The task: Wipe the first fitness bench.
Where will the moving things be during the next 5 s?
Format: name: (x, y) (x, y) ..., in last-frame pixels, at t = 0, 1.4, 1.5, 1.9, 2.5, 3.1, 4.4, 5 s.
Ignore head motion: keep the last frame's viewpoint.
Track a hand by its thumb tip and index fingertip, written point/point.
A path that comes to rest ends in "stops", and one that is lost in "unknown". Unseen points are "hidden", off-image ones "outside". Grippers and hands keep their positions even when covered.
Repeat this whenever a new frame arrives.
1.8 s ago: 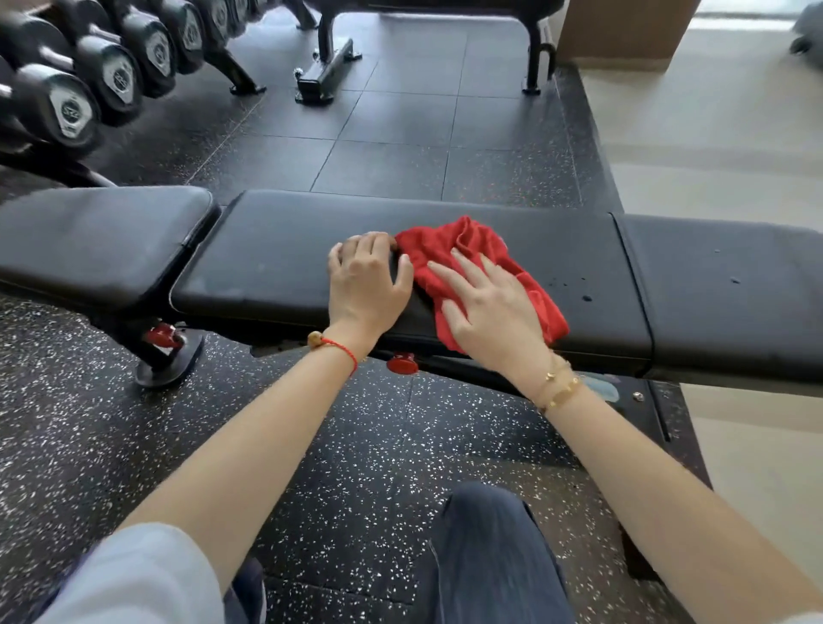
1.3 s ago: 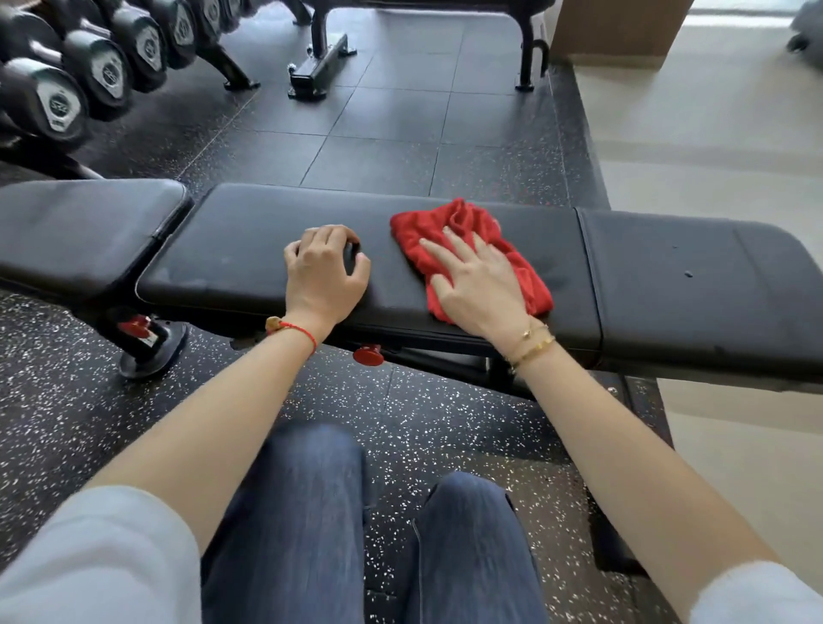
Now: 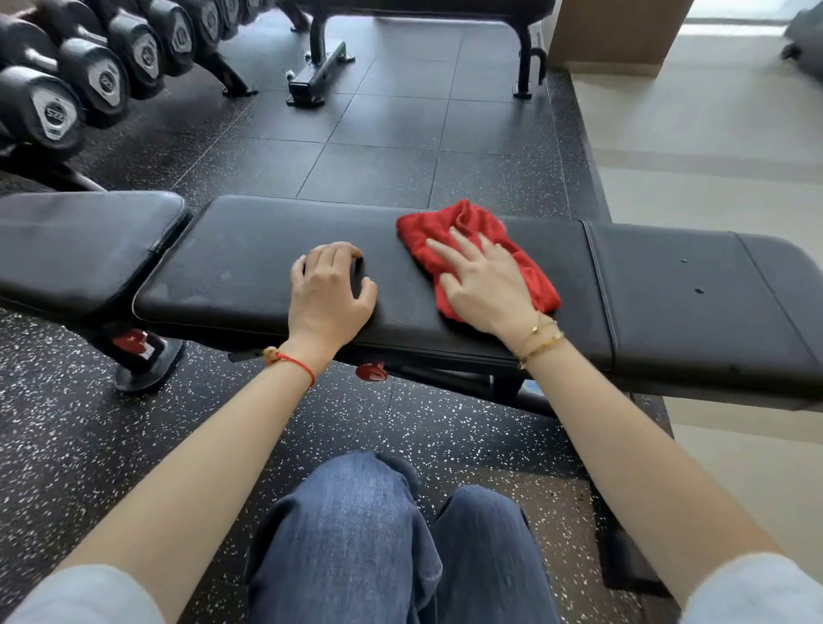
red cleaning cloth: (473, 260) (544, 270) (542, 283) (485, 246) (510, 246) (520, 255) (478, 252) (609, 290)
left hand: (363, 280)/(357, 261) (356, 281)/(355, 253) (356, 282)/(354, 254) (358, 282)/(356, 255) (356, 282)/(356, 254) (353, 281)/(355, 255) (354, 282)/(357, 255) (406, 277)/(403, 247)
right hand: (445, 276)/(431, 242) (509, 282)/(503, 247) (508, 300)/(499, 262) (452, 259)/(444, 228) (475, 253)/(470, 221) (484, 263)/(484, 230) (450, 261)/(439, 231) (587, 304)/(568, 269)

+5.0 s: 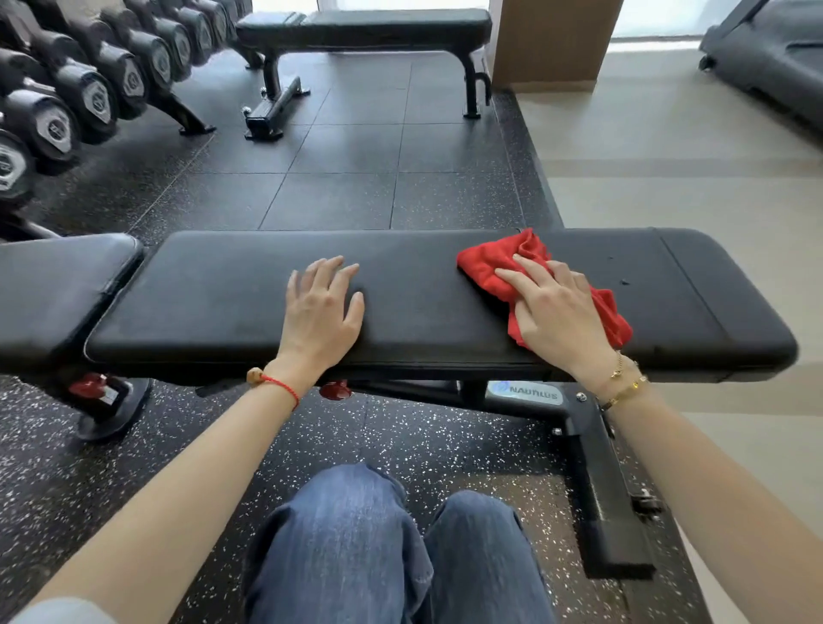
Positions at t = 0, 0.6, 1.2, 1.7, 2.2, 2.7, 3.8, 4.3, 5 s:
red cleaning cloth: (541, 288) (594, 269) (589, 278) (620, 299) (618, 285) (644, 315) (643, 291) (643, 265) (643, 262)
left hand: (354, 294)/(350, 267) (447, 301)/(448, 277) (444, 303)/(446, 278) (443, 305)/(444, 278) (441, 305)/(443, 275) (513, 303)/(504, 276) (524, 306)/(514, 285) stops
right hand: (523, 303)/(504, 273) (565, 274)/(554, 249) (556, 281)/(550, 253) (597, 295)/(595, 268) (591, 287)/(586, 256) (624, 330)/(606, 293) (622, 311)/(596, 279) (615, 274)/(595, 245) (617, 270)/(598, 243)

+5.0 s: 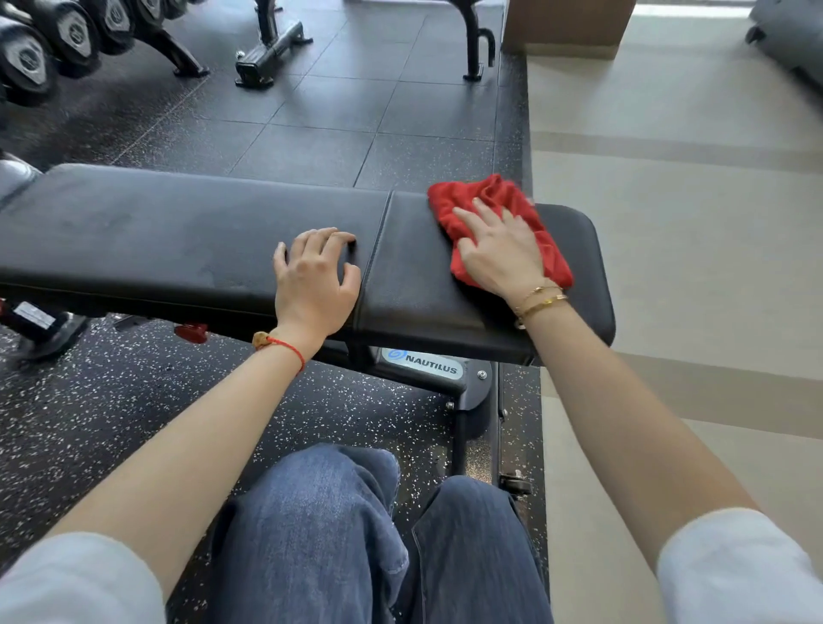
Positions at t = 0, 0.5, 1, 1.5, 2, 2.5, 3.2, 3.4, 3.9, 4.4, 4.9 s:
red cleaning cloth: (495, 233) (545, 273) (499, 283) (546, 258) (519, 231) (459, 222) (432, 224) (429, 253) (371, 243) (424, 226) (513, 242)
left hand: (346, 264)/(349, 240) (344, 265)/(348, 239) (343, 265)/(348, 240) (344, 266)/(348, 239) (342, 265)/(346, 238) (343, 267)/(346, 240) (346, 268)/(349, 241) (343, 266)/(343, 238) (276, 250)/(280, 230) stops
right hand: (462, 238)/(457, 209) (521, 279)/(512, 245) (471, 298)/(459, 263) (513, 264)/(512, 230) (487, 231)/(483, 203) (431, 223)/(423, 195) (401, 235)/(390, 203) (406, 272)/(388, 238) (345, 262)/(326, 231) (393, 234)/(382, 203) (483, 246)/(479, 213)

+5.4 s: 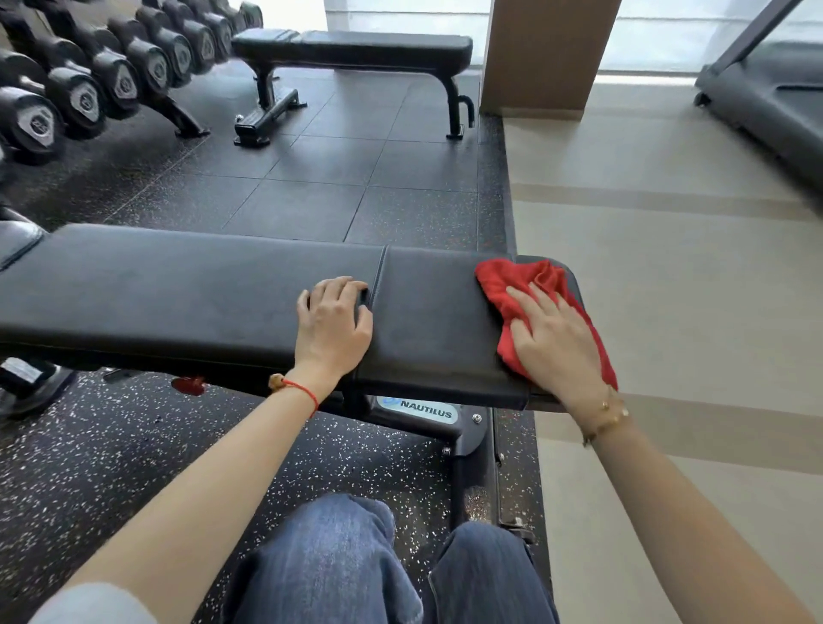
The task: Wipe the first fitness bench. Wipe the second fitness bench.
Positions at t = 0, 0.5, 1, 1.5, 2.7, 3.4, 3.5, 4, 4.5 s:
red cleaning cloth: (543, 319) (458, 318) (451, 321) (450, 322) (451, 310) hidden hidden hidden hidden
right hand: (519, 323)/(512, 290) (422, 325)/(415, 295) (459, 315)/(486, 299) (438, 315)/(466, 304) (447, 296)/(458, 290) unknown

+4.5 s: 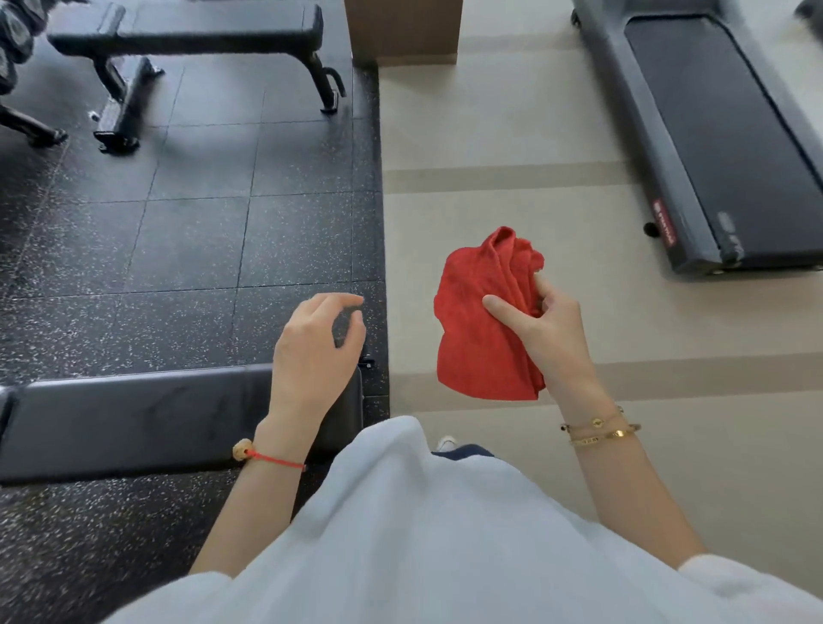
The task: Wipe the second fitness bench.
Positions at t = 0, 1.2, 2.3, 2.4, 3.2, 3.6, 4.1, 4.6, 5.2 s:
red cleaning cloth: (490, 316) (353, 10) outside outside outside outside (277, 8) (277, 10) (284, 18)
left hand: (354, 315)/(360, 303) (275, 25)/(277, 23) outside outside outside outside (254, 15)/(256, 10) stops
right hand: (484, 298)/(494, 275) outside outside outside outside outside (276, 2)/(284, 2) (265, 16)/(265, 5) (277, 23)/(276, 13)

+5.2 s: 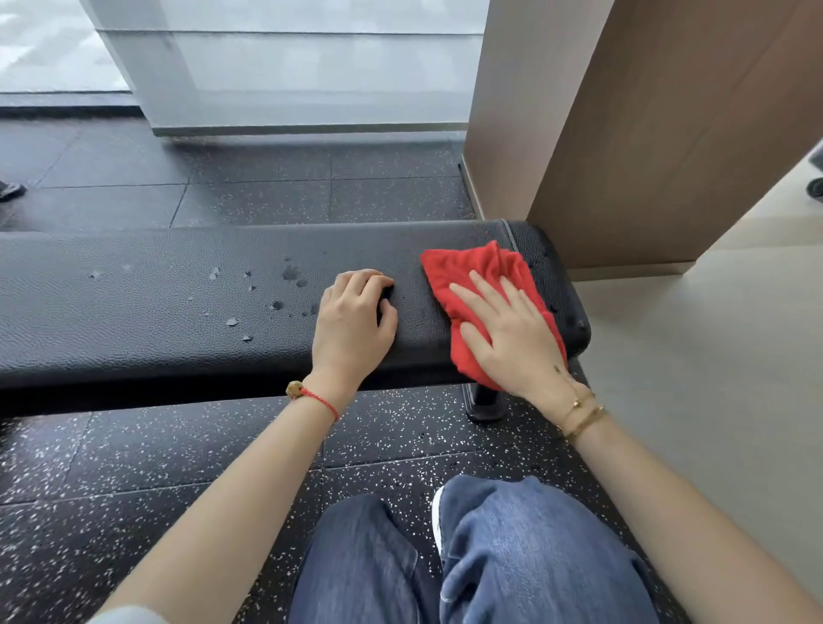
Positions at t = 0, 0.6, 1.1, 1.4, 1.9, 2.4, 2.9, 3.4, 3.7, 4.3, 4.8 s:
red cleaning cloth: (492, 310) (539, 297) (491, 307) (469, 305) (532, 275) (519, 253) (522, 262) (510, 291) (516, 257) (507, 247) (492, 262)
right hand: (467, 326)/(456, 287) (518, 302)/(514, 267) (462, 326)/(449, 287) (431, 318)/(423, 278) (499, 275)/(499, 243) (491, 250)/(487, 221) (494, 265)/(494, 232) (495, 300)/(490, 263) (482, 257)/(485, 228) (478, 243)/(478, 213) (465, 273)/(460, 232)

